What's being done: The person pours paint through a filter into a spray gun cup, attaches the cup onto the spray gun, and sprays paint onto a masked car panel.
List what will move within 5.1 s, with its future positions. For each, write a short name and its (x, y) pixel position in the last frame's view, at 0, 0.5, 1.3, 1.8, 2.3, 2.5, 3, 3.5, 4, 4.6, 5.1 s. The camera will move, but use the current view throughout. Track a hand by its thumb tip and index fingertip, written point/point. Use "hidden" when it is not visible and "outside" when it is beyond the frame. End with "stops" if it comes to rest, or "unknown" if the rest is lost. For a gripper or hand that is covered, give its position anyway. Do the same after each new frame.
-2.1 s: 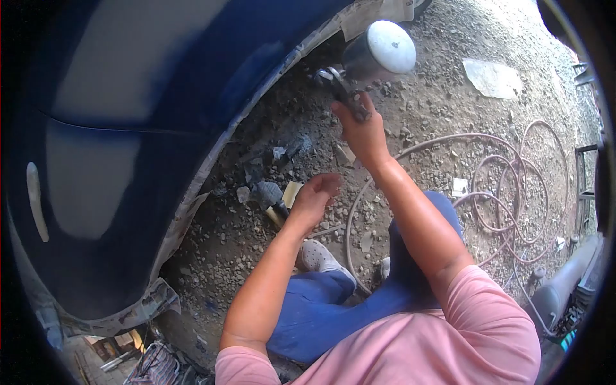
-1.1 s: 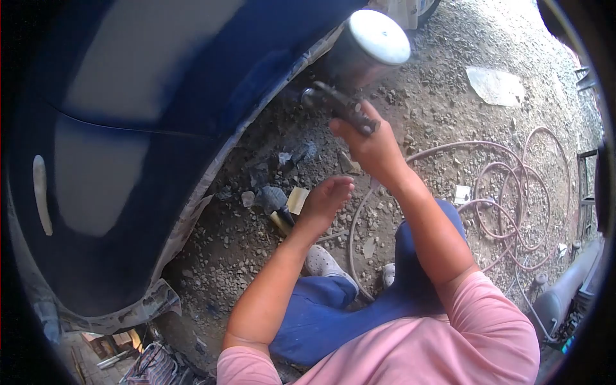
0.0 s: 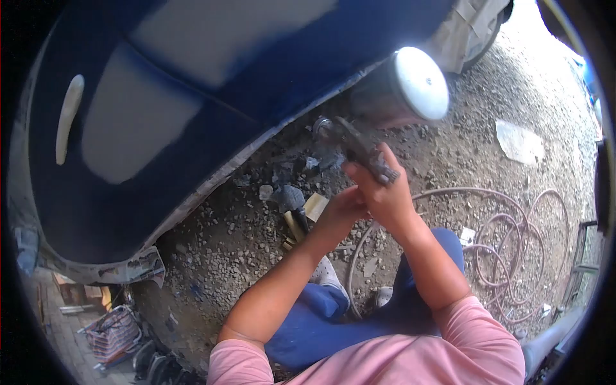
metal spray gun with paint cup: (368, 119) (303, 130) (209, 170) (297, 111) (451, 53) (461, 52) (451, 23) (408, 14) (314, 27) outside outside
left hand: (369, 206)/(370, 192) (328, 212)/(332, 184) (263, 215)/(266, 196) (328, 209)/(336, 185) (349, 202)/(354, 191) (346, 204)/(351, 195) (345, 203)/(349, 198) stops
right hand: (348, 167)/(359, 155) (277, 196)/(294, 163) (210, 228)/(215, 203) (276, 171)/(297, 148) (415, 84)/(425, 82) (425, 80)/(434, 81) (419, 66)/(426, 55) (367, 77)/(390, 70) (282, 118)/(321, 98) (375, 26)/(391, 23) (283, 20)/(323, 12)

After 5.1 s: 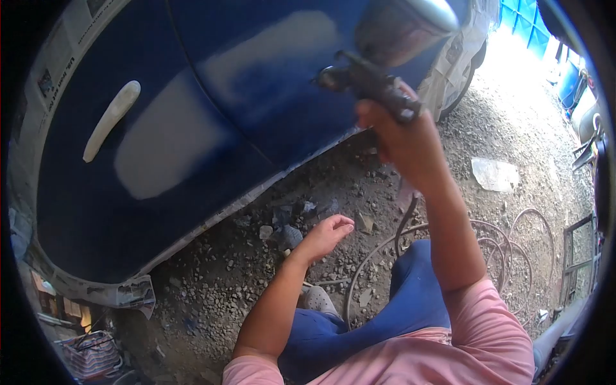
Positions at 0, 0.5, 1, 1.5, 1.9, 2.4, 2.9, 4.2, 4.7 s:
metal spray gun with paint cup: (377, 62) (394, 42) (284, 31) (431, 10) (426, 44) (457, 63) (350, 123) (225, 244) (158, 246)
left hand: (352, 227)/(354, 225) (354, 226)/(355, 224) (352, 227)/(354, 225) (356, 226)/(357, 225) (358, 227)/(359, 226) outside unknown
right hand: (356, 105)/(366, 100) (366, 77)/(378, 77) (267, 69)/(292, 71) (417, 30)/(415, 31) (413, 75)/(410, 75) (440, 88)/(437, 92) (336, 168)/(342, 161) (213, 263)/(229, 251) (157, 285)/(164, 267)

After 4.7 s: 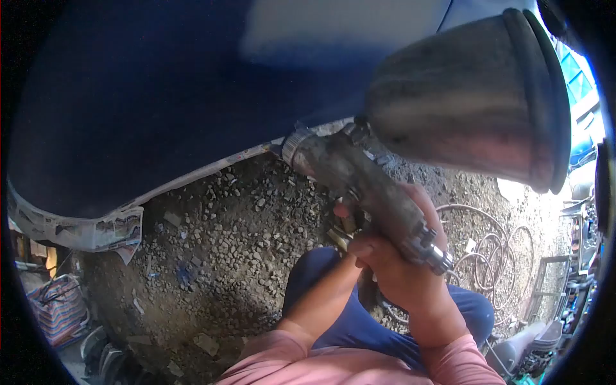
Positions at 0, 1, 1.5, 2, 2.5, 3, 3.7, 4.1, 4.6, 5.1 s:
metal spray gun with paint cup: (395, 149) (538, 122) (569, 127) hidden hidden hidden hidden (531, 92) (580, 126) (525, 122)
left hand: (399, 232)/(393, 233) (390, 256)/(383, 255) (371, 248)/(364, 247) (371, 249)/(363, 248) (371, 247)/(364, 247) (372, 248)/(364, 247) (377, 249)/(369, 250) (374, 248)/(367, 249) (374, 251)/(367, 251) (367, 246)/(359, 248)
right hand: (346, 242)/(370, 197) (507, 178)/(495, 157) (543, 170)/(533, 146) unknown

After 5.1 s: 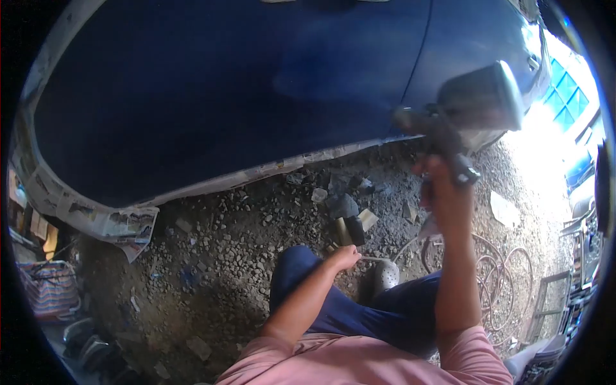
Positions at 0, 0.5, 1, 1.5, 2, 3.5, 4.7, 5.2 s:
metal spray gun with paint cup: (450, 117) (463, 137) (469, 173) (487, 187) (460, 182) (571, 77) stops
left hand: (361, 255)/(354, 257) (367, 257)/(361, 258) (210, 185)/(197, 185) (160, 150)/(151, 165) (159, 92)/(129, 104) (579, 116)/(574, 122) (575, 110)/(570, 117) (578, 108)/(575, 114)
right hand: (427, 157)/(430, 150) (442, 161)/(440, 158) (455, 193)/(451, 187) (465, 221)/(468, 216) (442, 212)/(438, 199) (574, 78)/(571, 83) stops

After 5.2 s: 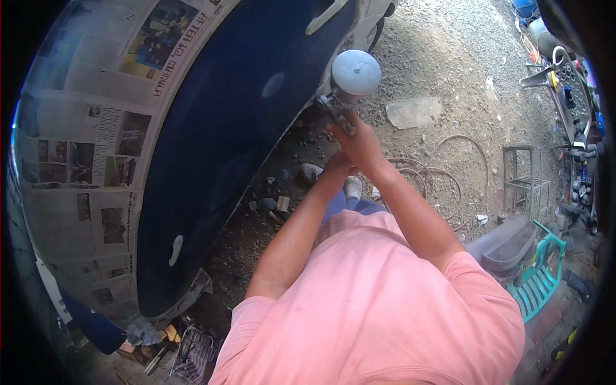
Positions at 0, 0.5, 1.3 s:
metal spray gun with paint cup: (344, 96) (330, 97) (350, 85)
right hand: (329, 128)/(338, 112) (319, 129)/(329, 120) (336, 117)/(349, 104)

